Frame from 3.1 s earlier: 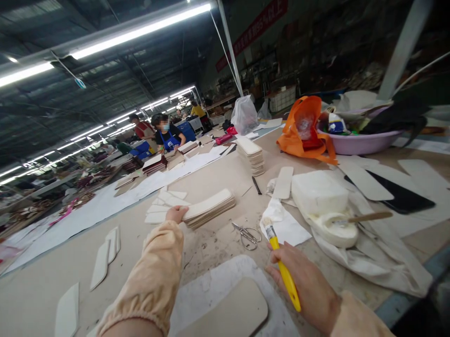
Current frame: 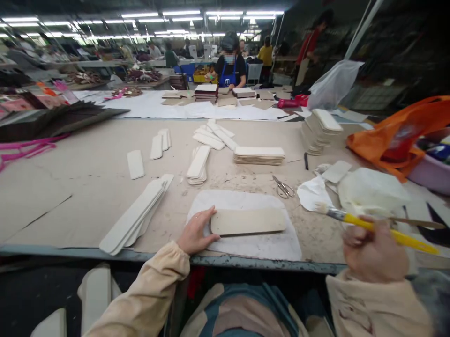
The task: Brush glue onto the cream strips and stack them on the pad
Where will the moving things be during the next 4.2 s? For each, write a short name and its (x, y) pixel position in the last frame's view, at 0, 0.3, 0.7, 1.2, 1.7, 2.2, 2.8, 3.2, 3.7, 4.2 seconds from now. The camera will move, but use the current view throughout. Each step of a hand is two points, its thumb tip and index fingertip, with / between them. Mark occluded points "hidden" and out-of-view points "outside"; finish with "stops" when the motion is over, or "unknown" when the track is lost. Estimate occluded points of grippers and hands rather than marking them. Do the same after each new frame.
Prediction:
yellow-handled glue brush: (369, 226) (260, 218) (242, 216) (294, 216) (262, 221) (257, 225) (314, 226) (306, 227) (250, 223) (249, 220)
right hand: (357, 216)/(344, 220) (260, 212)/(254, 215) (239, 211)/(236, 217) (289, 209)/(284, 216) (260, 214)/(254, 218) (254, 219)/(251, 229) (307, 220)/(303, 225) (299, 220)/(295, 230) (250, 216)/(246, 221) (247, 214)/(243, 219)

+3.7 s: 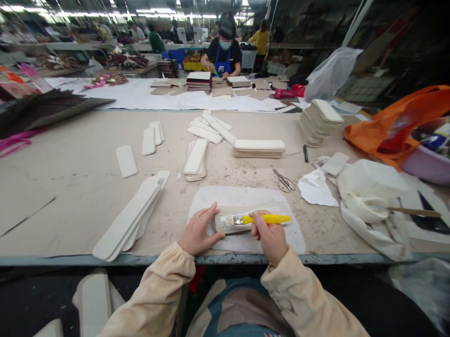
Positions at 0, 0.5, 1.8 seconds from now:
yellow-handled glue brush: (256, 220) (254, 217) (301, 220)
right hand: (256, 214)/(251, 219) (253, 211)/(248, 217) (303, 213)/(293, 219)

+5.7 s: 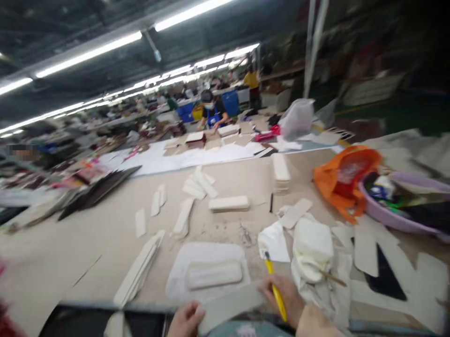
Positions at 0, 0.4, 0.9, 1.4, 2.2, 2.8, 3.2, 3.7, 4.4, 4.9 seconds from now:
yellow-handled glue brush: (275, 286) (259, 278) (242, 272) (242, 268) (247, 265) (247, 267) (247, 268) (246, 266) (238, 256) (231, 225)
cream rounded strip: (232, 306) (222, 294) (214, 280) (213, 279) (215, 279) (214, 279) (214, 279) (214, 278) (210, 274) (202, 257)
tan cardboard strip: (214, 274) (214, 274) (214, 274) (214, 274) (214, 274) (214, 274) (214, 274) (217, 280) (215, 276) (208, 259)
left hand: (208, 296)/(208, 293) (196, 292)/(194, 302) (192, 278)/(190, 278) (191, 281)/(189, 277) (192, 280)/(190, 279) (192, 280)/(189, 278) (192, 280)/(190, 278) (192, 280)/(190, 277) (198, 275)/(198, 260) (203, 255)/(206, 258)
right hand: (266, 288)/(266, 283) (249, 281)/(254, 284) (234, 272)/(239, 276) (234, 270)/(239, 273) (240, 272)/(242, 268) (240, 272)/(242, 266) (240, 273)/(243, 267) (239, 273)/(242, 267) (225, 266)/(233, 258) (216, 233)/(227, 230)

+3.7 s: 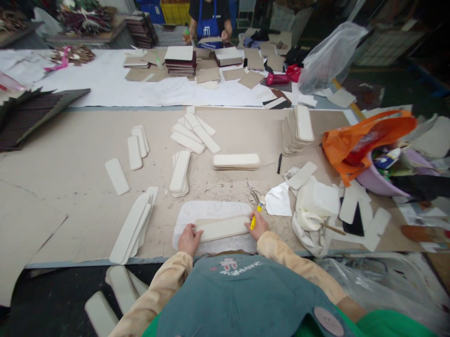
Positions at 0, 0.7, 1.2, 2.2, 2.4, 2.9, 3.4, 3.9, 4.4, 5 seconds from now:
yellow-handled glue brush: (255, 218) (256, 213) (266, 186) (266, 200) (264, 194) (281, 192) (278, 189) (274, 176) (270, 158) (265, 156)
cream rounded strip: (222, 228) (225, 227) (227, 218) (218, 226) (228, 229) (240, 217) (237, 218) (235, 203) (235, 166) (235, 159)
tan cardboard strip: (222, 228) (225, 228) (227, 218) (218, 226) (228, 229) (240, 217) (237, 218) (235, 202) (235, 166) (235, 159)
left hand: (199, 230)/(195, 228) (210, 229)/(207, 215) (226, 216)/(226, 217) (221, 224)/(219, 224) (230, 224)/(228, 224) (222, 238)/(223, 230) (220, 235)/(220, 229) (218, 218)/(218, 216) (214, 165)/(212, 168) (216, 156)/(213, 157)
right hand: (248, 224)/(251, 219) (244, 221)/(251, 214) (247, 194)/(258, 191) (251, 205)/(258, 203) (247, 199)/(257, 196) (264, 192)/(274, 193) (264, 188)/(271, 190) (260, 177)/(267, 179) (259, 156)/(265, 159) (256, 156)/(260, 157)

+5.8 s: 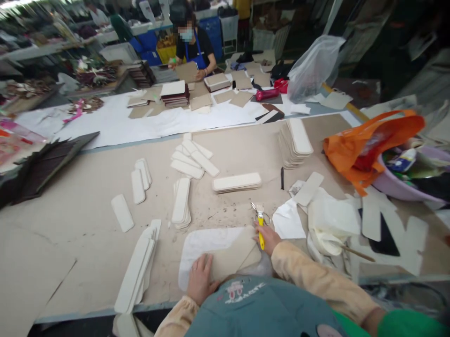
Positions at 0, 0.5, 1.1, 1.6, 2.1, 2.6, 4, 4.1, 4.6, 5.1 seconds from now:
yellow-handled glue brush: (261, 232) (262, 233) (262, 249) (251, 246) (250, 244) (257, 255) (250, 255) (256, 254) (225, 270) (241, 261)
tan cardboard strip: (236, 256) (235, 256) (233, 259) (233, 258) (234, 257) (227, 261) stops
left hand: (216, 281)/(213, 258) (224, 280)/(221, 258) (216, 270)/(214, 250) (222, 279)/(221, 251) (222, 277)/(223, 248) (198, 270)/(194, 266) (204, 268)/(201, 265) stops
right hand: (257, 237)/(256, 235) (255, 239)/(257, 235) (257, 261)/(258, 255) (253, 270)/(246, 254) (252, 263)/(246, 249) (252, 260)/(247, 254) (248, 256)/(246, 255) (255, 254)/(252, 254) (223, 272)/(221, 271) (239, 262)/(238, 262)

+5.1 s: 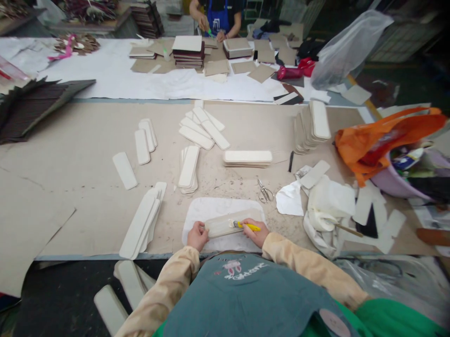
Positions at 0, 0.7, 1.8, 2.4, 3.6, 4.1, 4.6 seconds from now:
yellow-handled glue brush: (245, 226) (255, 227) (225, 225) (224, 226) (245, 225) (251, 226) (272, 225)
right hand: (244, 226)/(241, 226) (254, 229)/(251, 228) (223, 225)/(220, 226) (222, 224)/(220, 226) (244, 223)/(241, 224) (249, 227)/(247, 227) (270, 229)/(266, 225)

